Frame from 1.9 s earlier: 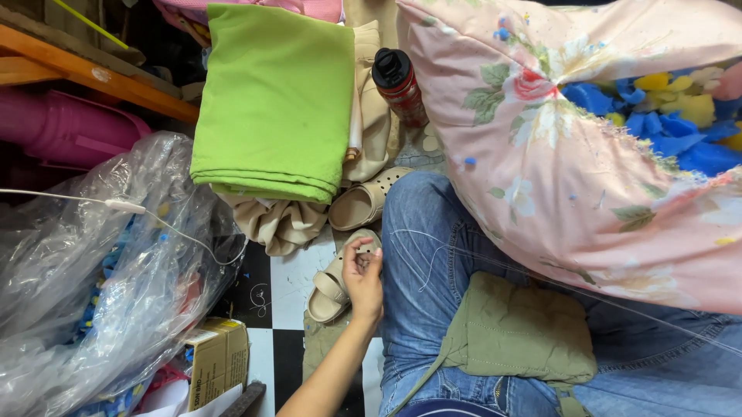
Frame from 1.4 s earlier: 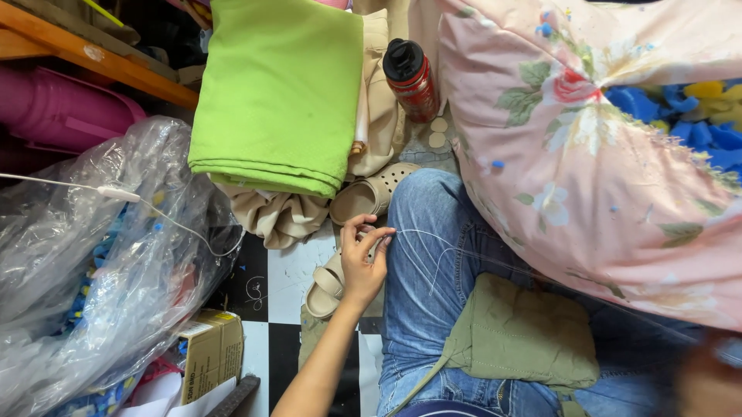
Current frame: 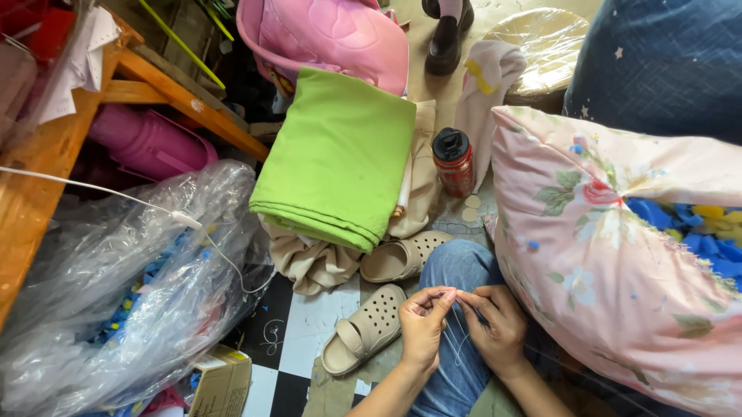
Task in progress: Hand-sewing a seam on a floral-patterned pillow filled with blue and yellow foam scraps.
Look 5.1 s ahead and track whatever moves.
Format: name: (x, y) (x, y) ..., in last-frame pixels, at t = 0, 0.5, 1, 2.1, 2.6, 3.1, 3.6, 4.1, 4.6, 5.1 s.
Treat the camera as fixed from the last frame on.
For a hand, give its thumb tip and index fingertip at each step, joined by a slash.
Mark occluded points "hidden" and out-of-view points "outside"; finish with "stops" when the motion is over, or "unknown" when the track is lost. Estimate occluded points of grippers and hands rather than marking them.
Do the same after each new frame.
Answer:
white sewing thread: (456, 303) (461, 322) (465, 342) (493, 397) (490, 400) (495, 395) (483, 372) (462, 360) (465, 372) (505, 393)
left hand: (452, 296)/(453, 292) (454, 316)/(460, 311) (460, 309)/(457, 309) (477, 384)/(485, 383) (480, 392)/(485, 387) (473, 378)/(477, 376) (448, 346)/(451, 343) (455, 331)/(452, 329) (463, 341)/(464, 339) (464, 350)/(466, 352)
right hand: (464, 305)/(463, 293) (462, 319)/(462, 315) unknown

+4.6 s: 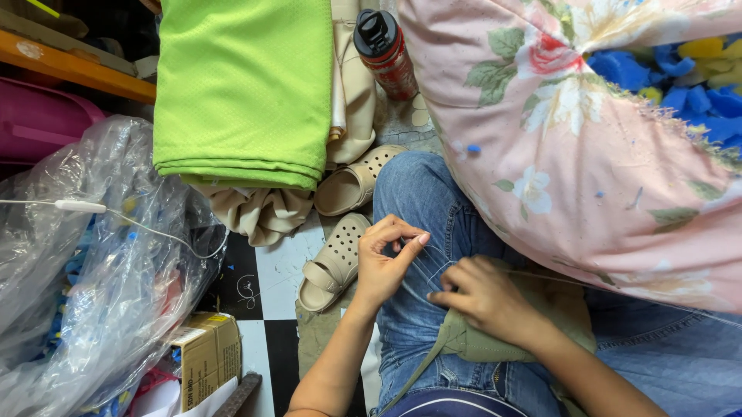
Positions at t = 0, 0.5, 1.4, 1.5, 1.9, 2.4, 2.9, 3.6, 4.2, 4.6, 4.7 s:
white sewing thread: (434, 269) (476, 280) (557, 303) (557, 303) (548, 307) (553, 320) (551, 335) (549, 340) (547, 329) (568, 301) hidden
left hand: (427, 240)/(427, 238) (429, 249)/(431, 250) (547, 308)/(550, 298) (547, 309)/(551, 300) (545, 313)/(549, 304) (538, 318)/(541, 316) (544, 348)/(551, 343) (546, 355)/(554, 344) (538, 331)/(542, 326) (532, 300)/(538, 298) (525, 290)/(533, 288)
right hand: (451, 298)/(436, 293) (438, 285)/(437, 278) (558, 319)/(554, 310) (561, 322)/(557, 312) (553, 322)/(545, 320) (546, 335)/(554, 299) (550, 355)/(544, 324) (550, 343)/(553, 339) (558, 337)/(558, 327) (546, 335)/(561, 333) (526, 341)/(544, 344)

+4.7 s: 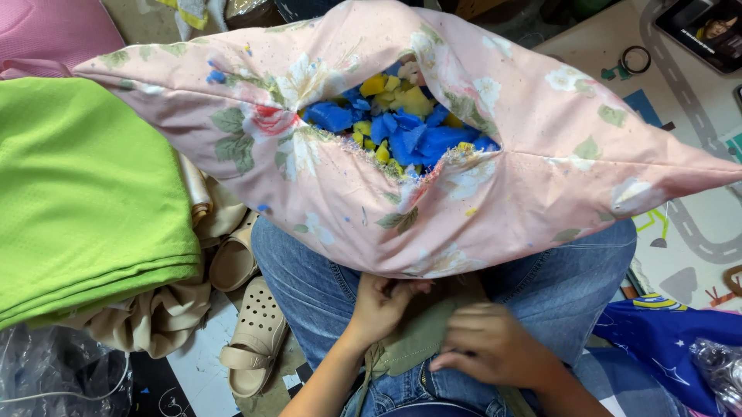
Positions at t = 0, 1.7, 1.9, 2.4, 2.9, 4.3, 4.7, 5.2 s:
white sewing thread: hidden (519, 261) (505, 270) (471, 292) (563, 259) (502, 301) (573, 247) (585, 259)
olive green fabric pouch: (423, 327) (457, 350) (460, 360) (471, 368) (455, 367) (454, 352) (453, 345) (455, 353)
left hand: (423, 291)/(429, 287) (411, 294)/(415, 292) (400, 296)/(402, 291) (445, 310)/(445, 310) (426, 291)/(424, 273) (518, 303)/(517, 305) (500, 286)/(503, 285) (502, 306)/(504, 308)
right hand: (434, 341)/(450, 337) outside outside (453, 411)/(455, 349) (450, 330)/(444, 321) (476, 304)/(473, 300) (473, 318)/(469, 316) (439, 295)/(436, 294)

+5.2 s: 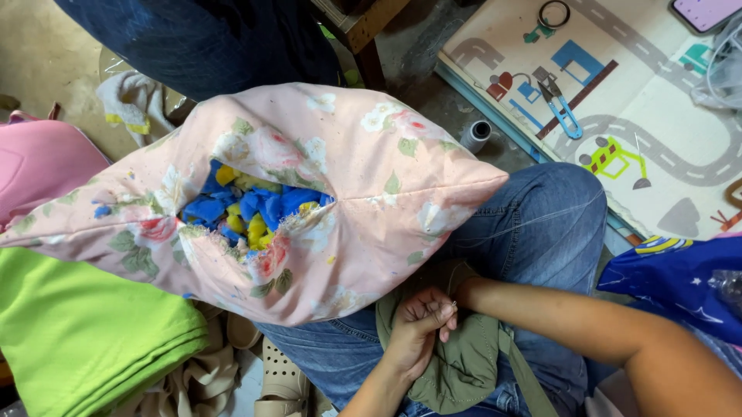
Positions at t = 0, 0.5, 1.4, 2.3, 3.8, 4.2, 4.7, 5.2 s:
white sewing thread: (510, 237) (497, 236) hidden (411, 310) hidden hidden hidden (514, 226)
olive green fabric pouch: (458, 353) (462, 367) (446, 377) (446, 377) (437, 373) (439, 384) (441, 373) (439, 384)
silver coins: hidden hidden (439, 335) (446, 324) hidden hidden hidden (450, 308)
left hand: (451, 307)/(453, 308) (427, 307)/(427, 303) (395, 302)/(399, 286) (412, 326)/(414, 327) (376, 323)/(371, 308) (367, 322)/(366, 297) (383, 317)/(377, 300) (382, 314)/(378, 296)
right hand: (433, 301)/(431, 300) (432, 313)/(431, 314) (444, 325)/(417, 324) (462, 335)/(434, 317) (455, 362)/(423, 347) (444, 376)/(420, 370) (417, 326)/(418, 321) (479, 267)/(421, 283)

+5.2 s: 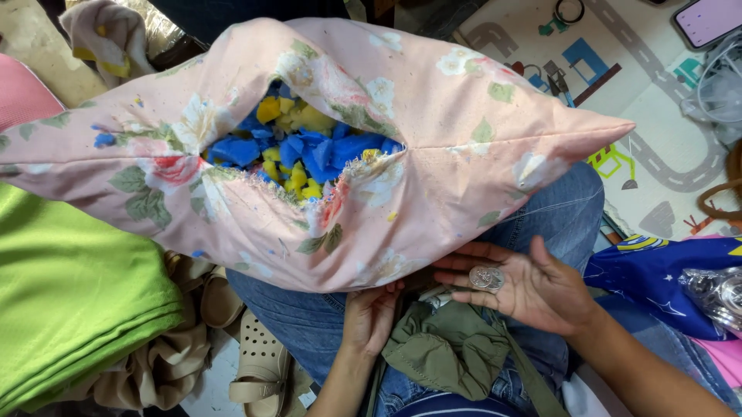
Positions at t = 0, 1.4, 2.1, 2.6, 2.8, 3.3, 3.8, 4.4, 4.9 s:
white sewing thread: (533, 211) (469, 278) (449, 331) (462, 256) (491, 254) (580, 297) (539, 273) (500, 257) (480, 248)
olive green fabric pouch: (446, 345) (446, 345) (446, 345) (455, 325) (462, 321) (436, 296) stops
left hand: (384, 287)/(381, 268) (431, 372)/(430, 363) (440, 403)/(436, 402) (426, 333)/(423, 333) (453, 345)/(448, 346) outside (520, 377)/(506, 376) (485, 338)/(479, 338) (442, 326)/(439, 322)

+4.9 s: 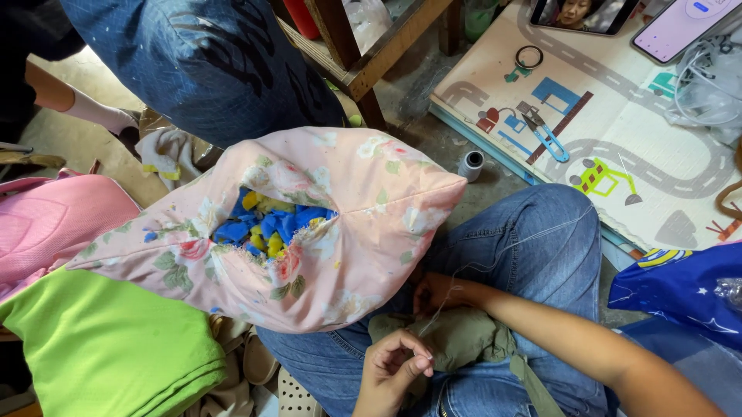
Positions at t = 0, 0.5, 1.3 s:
white sewing thread: (452, 284) (435, 287) (415, 306)
olive green fabric pouch: (452, 336) (449, 341) (417, 336)
left hand: (429, 361)/(426, 358) (407, 353)/(405, 352) (367, 376)/(360, 380)
right hand: (427, 317)/(417, 315) (420, 321)/(415, 320) (391, 373)/(376, 343)

